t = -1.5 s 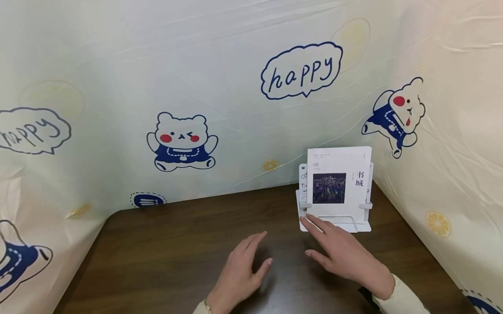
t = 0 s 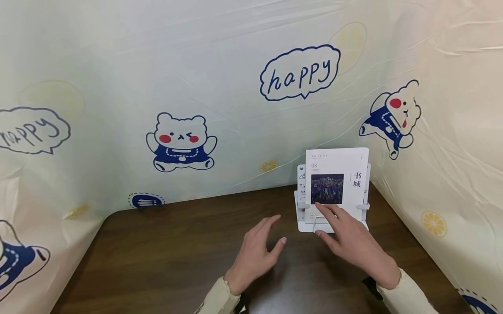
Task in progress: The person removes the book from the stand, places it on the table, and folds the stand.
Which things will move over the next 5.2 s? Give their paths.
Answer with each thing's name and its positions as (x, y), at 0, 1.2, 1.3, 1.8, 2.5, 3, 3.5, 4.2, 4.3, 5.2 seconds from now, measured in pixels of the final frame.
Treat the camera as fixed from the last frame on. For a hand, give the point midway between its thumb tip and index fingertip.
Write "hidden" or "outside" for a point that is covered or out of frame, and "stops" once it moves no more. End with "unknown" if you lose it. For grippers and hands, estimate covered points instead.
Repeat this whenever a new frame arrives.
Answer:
left hand: (276, 227) (287, 212) (288, 211) (290, 206) (294, 200) (297, 196) (298, 192) stops
right hand: (309, 220) (323, 209) (324, 208) (329, 203) (338, 197) (345, 193) (353, 190) stops

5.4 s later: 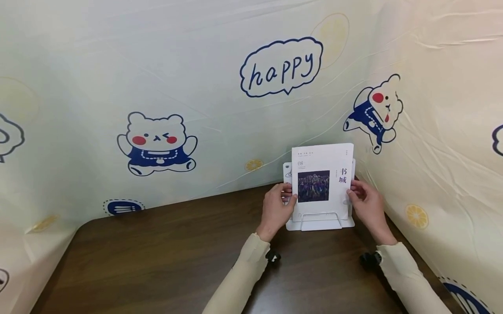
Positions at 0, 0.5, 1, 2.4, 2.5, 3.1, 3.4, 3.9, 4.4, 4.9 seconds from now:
white book with dark cover picture: (321, 181) (322, 181) (322, 183) (324, 175) (325, 173) (326, 166) (324, 165) (311, 172) (302, 178) (288, 188)
left hand: (287, 191) (286, 190) (286, 193) (286, 183) (286, 181) (285, 174) (282, 173) (271, 179) (262, 185) (248, 194)
right hand: (343, 187) (344, 187) (343, 190) (345, 180) (345, 178) (347, 171) (345, 171) (333, 177) (324, 184) (312, 192)

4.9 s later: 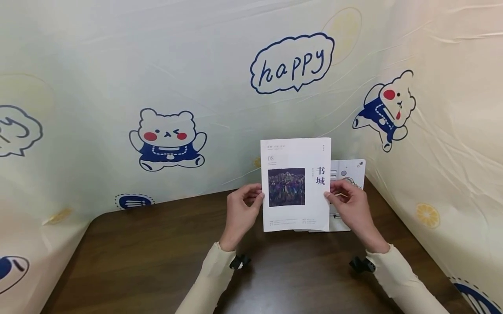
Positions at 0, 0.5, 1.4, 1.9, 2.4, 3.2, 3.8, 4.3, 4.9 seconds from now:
white book with dark cover picture: (296, 185) (284, 195) (266, 207) (258, 213) (250, 218) (244, 226) (243, 228) (244, 230) (244, 234)
left hand: (257, 190) (245, 201) (228, 213) (220, 217) (212, 224) (207, 230) (206, 232) (208, 234) (209, 236)
right hand: (320, 190) (305, 198) (288, 210) (279, 215) (270, 220) (263, 225) (261, 227) (261, 229) (262, 233)

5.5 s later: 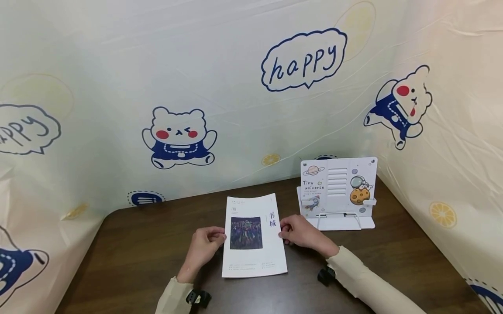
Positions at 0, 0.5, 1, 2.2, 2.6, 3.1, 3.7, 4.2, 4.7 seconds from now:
left hand: (217, 235) (216, 239) (214, 240) (233, 224) (242, 220) (251, 213) (261, 206) (266, 202) (276, 195)
right hand: (271, 234) (271, 235) (272, 232) (282, 226) (296, 215) (314, 206) (331, 196) (339, 191) (346, 188)

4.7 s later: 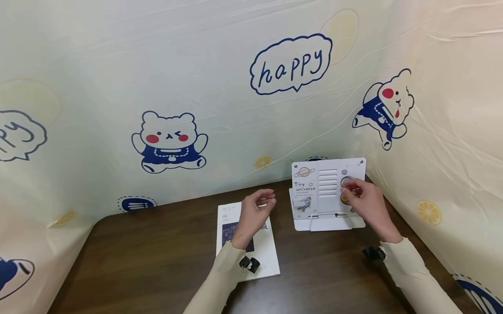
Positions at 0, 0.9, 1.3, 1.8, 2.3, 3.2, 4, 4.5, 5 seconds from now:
left hand: (268, 196) (274, 189) (281, 188) (284, 189) (287, 191) (287, 194) (293, 205) (300, 212) (310, 219)
right hand: (336, 188) (351, 183) (356, 181) (358, 181) (358, 182) (353, 182) (339, 186) (335, 186) (329, 187)

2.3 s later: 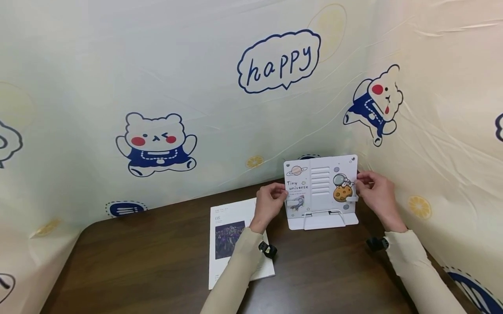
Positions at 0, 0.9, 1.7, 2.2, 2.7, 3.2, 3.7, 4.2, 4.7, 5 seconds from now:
left hand: (280, 190) (280, 194) (286, 205) (293, 211) (303, 218) (309, 220) (313, 218) (315, 217) (300, 213) (296, 216)
right hand: (350, 180) (345, 179) (332, 184) (327, 184) (322, 185) (314, 188) (309, 192) (307, 199) (307, 204) (308, 207)

